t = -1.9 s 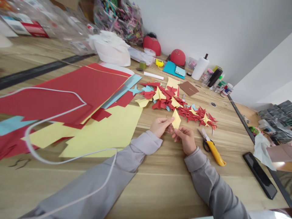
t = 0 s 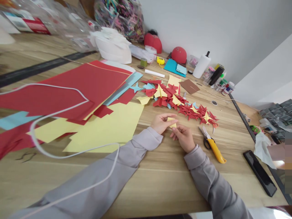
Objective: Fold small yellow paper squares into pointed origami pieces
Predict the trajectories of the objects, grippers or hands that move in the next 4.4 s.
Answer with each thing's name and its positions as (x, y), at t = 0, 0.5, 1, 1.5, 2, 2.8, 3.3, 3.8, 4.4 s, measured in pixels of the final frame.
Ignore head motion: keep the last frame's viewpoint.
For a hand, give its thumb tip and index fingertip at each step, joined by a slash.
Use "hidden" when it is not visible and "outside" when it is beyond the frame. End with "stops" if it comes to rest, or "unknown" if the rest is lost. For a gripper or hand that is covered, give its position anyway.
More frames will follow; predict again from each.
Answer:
small folded yellow paper: (172, 123) (172, 124) (172, 125) (172, 125) (171, 125) (178, 119) (176, 120) (177, 119) (176, 117)
left hand: (179, 121)/(177, 116) (178, 120)/(175, 118) (177, 121)/(175, 117) (178, 121)/(176, 121) (177, 120)/(175, 123) (178, 119)/(175, 119) (179, 122)/(176, 120) (177, 120)/(175, 119) (175, 116)/(172, 115)
right hand: (172, 127)/(171, 132) (172, 128)/(171, 132) (173, 127)/(172, 133) (173, 127)/(172, 134) (172, 129)/(170, 136) (179, 123)/(176, 128) (178, 124)/(175, 128) (178, 124)/(177, 129) (182, 122)/(178, 127)

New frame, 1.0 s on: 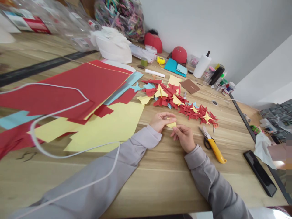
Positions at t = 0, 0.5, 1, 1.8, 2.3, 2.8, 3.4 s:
small folded yellow paper: (172, 125) (173, 124) (171, 125) (178, 119) (177, 119) (178, 119) (176, 117)
left hand: (177, 120)/(175, 116) (178, 121)/(176, 121) (178, 120)/(175, 122) (178, 119)/(175, 119) (179, 122)/(176, 120) (178, 119)/(175, 119) (176, 116)/(173, 115)
right hand: (173, 127)/(172, 133) (174, 127)/(172, 133) (172, 129)/(170, 136) (180, 123)/(177, 128) (178, 124)/(175, 127) (179, 124)/(177, 128) (182, 122)/(179, 126)

